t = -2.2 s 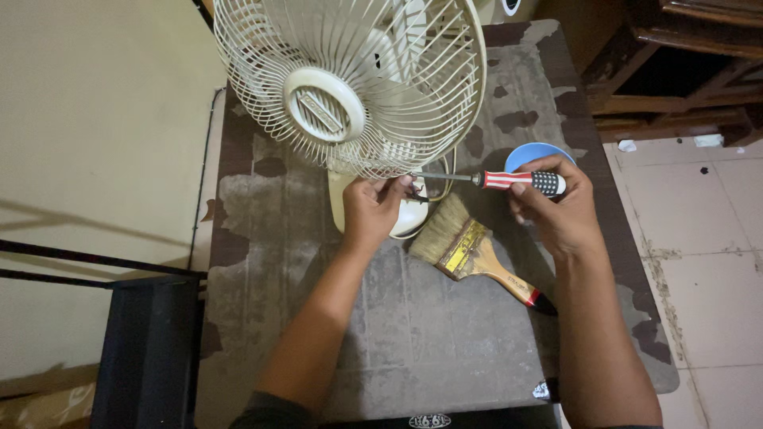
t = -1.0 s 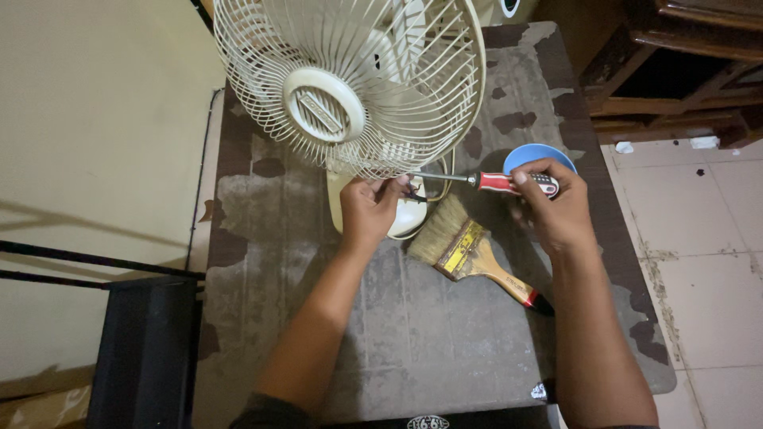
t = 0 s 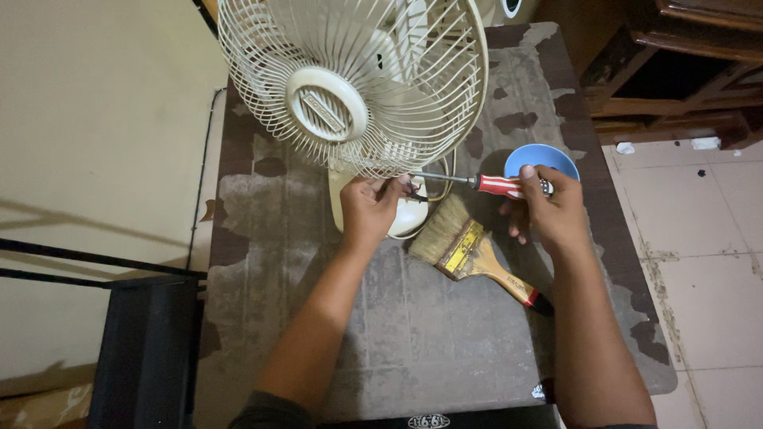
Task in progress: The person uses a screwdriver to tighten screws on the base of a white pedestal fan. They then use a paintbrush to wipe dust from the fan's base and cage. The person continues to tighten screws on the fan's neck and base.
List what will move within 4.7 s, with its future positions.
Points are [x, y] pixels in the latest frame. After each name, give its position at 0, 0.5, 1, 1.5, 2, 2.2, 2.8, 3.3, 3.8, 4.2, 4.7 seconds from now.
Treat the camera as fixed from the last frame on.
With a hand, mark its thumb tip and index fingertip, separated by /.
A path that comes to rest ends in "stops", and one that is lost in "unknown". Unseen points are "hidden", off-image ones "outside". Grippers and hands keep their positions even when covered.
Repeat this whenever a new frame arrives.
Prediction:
right hand: [522, 168]/[513, 187] [526, 179]/[529, 167] [528, 181]/[536, 163] [523, 184]/[535, 159] [518, 186]/[527, 169] [530, 171]/[516, 180] [537, 171]/[517, 178] [518, 186]/[526, 175] [528, 169]/[517, 183] [518, 189]/[528, 167] [522, 183]/[533, 167]

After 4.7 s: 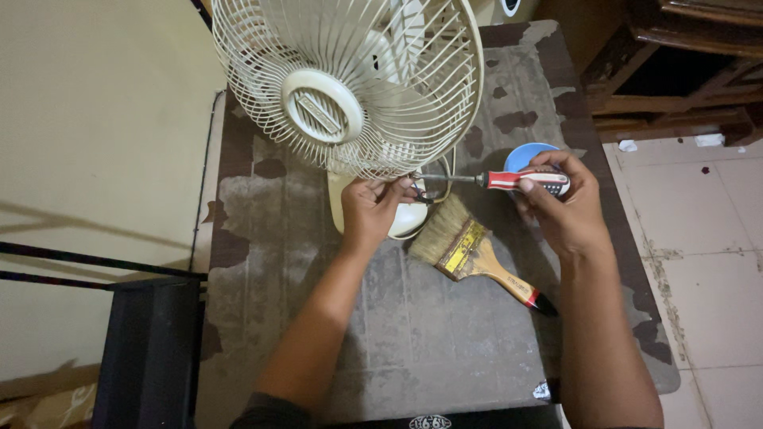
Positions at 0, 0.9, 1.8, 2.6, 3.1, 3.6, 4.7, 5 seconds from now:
flag-patterned screwdriver: [494, 180] [493, 182] [496, 184] [504, 177] [480, 185] [464, 200] [458, 190] [458, 190]
long metal screw: hidden [412, 177] [410, 180] [413, 180] [426, 191] [437, 204] [450, 215] [451, 211]
small black plastic clip: [421, 199] [422, 200] [424, 200] [423, 199] [430, 204] [437, 214] hidden hidden
left hand: [406, 181]/[407, 174] [406, 182]/[406, 174] [409, 185]/[410, 177] [411, 186]/[411, 180] [423, 195]/[421, 188] [432, 203]/[430, 196] [443, 215]/[444, 205] [444, 215]/[445, 206]
right hand: [523, 182]/[534, 166] [538, 166]/[527, 177] [527, 179]/[536, 166] [540, 177]/[548, 167] [494, 193]/[516, 189] [469, 217]/[477, 202] [455, 220]/[453, 209] [455, 213]/[452, 208]

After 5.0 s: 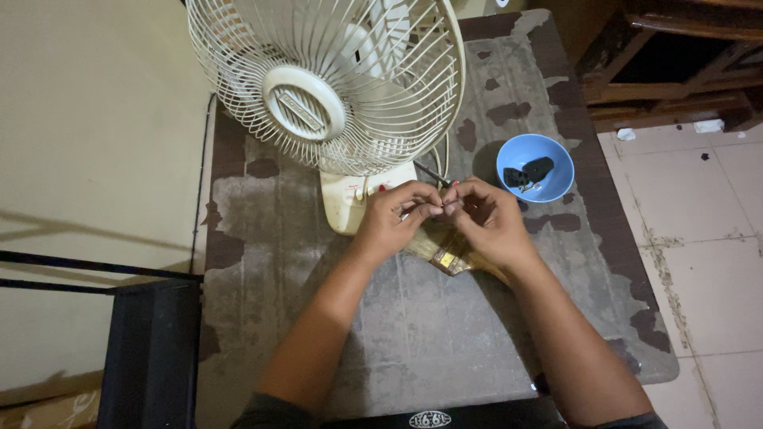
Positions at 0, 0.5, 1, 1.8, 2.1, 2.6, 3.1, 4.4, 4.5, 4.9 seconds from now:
long metal screw: [444, 205] [445, 201] [445, 202] [444, 201] [444, 198] [444, 196] [443, 195] [474, 194] [481, 194] [480, 203]
left hand: [437, 209]/[438, 200] [439, 205]/[436, 196] [438, 203]/[437, 194] [438, 201]/[436, 192] [436, 200]/[435, 190] [438, 199]/[437, 188] [436, 194]/[435, 186] [435, 190]/[432, 183] [438, 191]/[436, 185] [464, 180]/[467, 168]
right hand: [448, 206]/[445, 201] [448, 205]/[445, 196] [448, 205]/[442, 195] [445, 203]/[444, 194] [448, 199]/[447, 190] [446, 197]/[444, 192] [446, 200]/[444, 190] [469, 202]/[467, 193] [476, 201]/[475, 192] [480, 212]/[477, 201]

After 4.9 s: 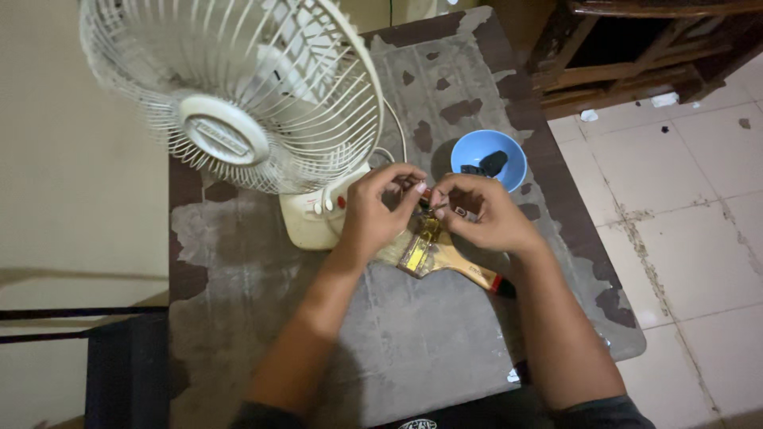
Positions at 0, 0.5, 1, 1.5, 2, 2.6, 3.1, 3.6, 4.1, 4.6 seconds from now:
long metal screw: [440, 206] [447, 204] [450, 188] [425, 190] [421, 192] [421, 194] [418, 196] stops
left hand: [420, 186]/[421, 174] [461, 171]/[465, 162] [425, 172]/[435, 160] [413, 204]/[405, 194] [402, 205]/[397, 199] [401, 204]/[396, 198] [401, 204]/[399, 193] [406, 206]/[401, 193] stops
right hand: [441, 216]/[436, 205] [452, 212]/[448, 201] [447, 198]/[445, 191] [422, 197]/[418, 195] [417, 201]/[412, 197] [415, 205]/[411, 197] [413, 204]/[409, 193] [419, 201]/[414, 195] [418, 203]/[411, 194] [431, 193]/[412, 197]

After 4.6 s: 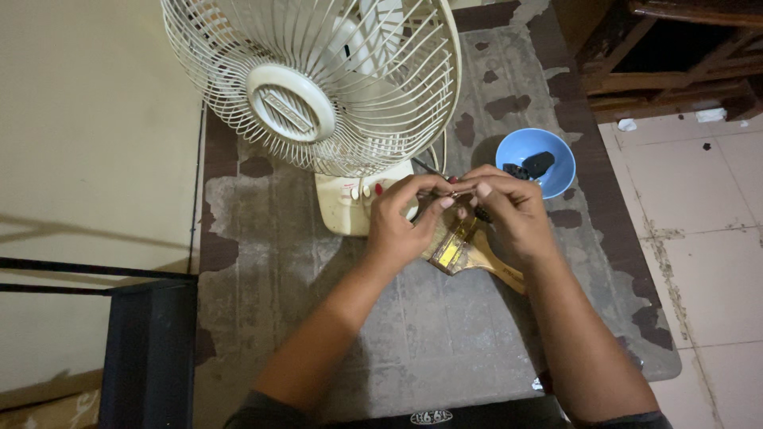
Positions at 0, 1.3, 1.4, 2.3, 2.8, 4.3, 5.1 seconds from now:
long metal screw: [463, 192] [459, 196] [460, 197] [458, 199] [458, 198] [466, 188] [521, 168]
right hand: [478, 187]/[457, 189] [459, 201]/[454, 188] [458, 203]/[453, 189] [463, 204]/[462, 194] [466, 196]/[459, 201] [469, 194]/[470, 186] [523, 165]/[530, 159]

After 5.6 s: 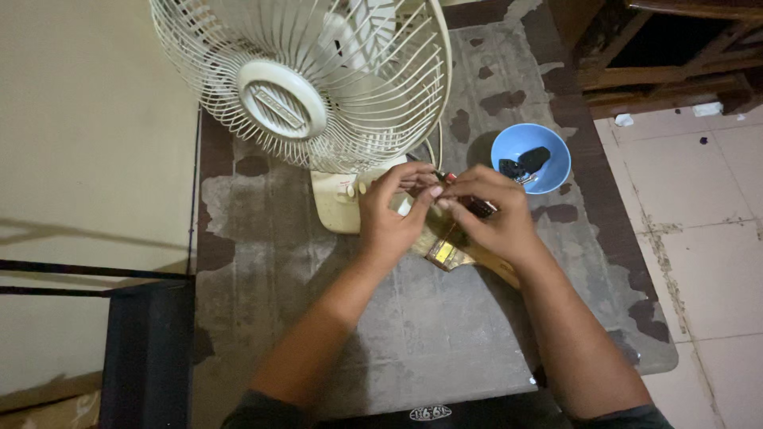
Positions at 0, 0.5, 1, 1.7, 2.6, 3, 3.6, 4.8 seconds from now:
flag-patterned screwdriver: [451, 180] [451, 180] [451, 180] [455, 182] [457, 172] [480, 139] [495, 160] [530, 161]
small black plastic clip: [439, 194] [450, 180] [448, 184] [430, 181] [433, 186] [430, 188] [438, 179] hidden
left hand: [438, 189]/[430, 166] [439, 195]/[437, 177] [437, 197]/[438, 178] [427, 189]/[426, 175] [431, 193]/[428, 180] [433, 192]/[424, 184] [438, 193]/[426, 181] [405, 191]/[388, 163]
right hand: [447, 206]/[445, 188] [462, 186]/[462, 179] [462, 184]/[459, 179] [465, 197]/[464, 184] [474, 185]/[482, 167] [507, 152]/[508, 146] [469, 184]/[463, 174] [488, 169]/[488, 171]

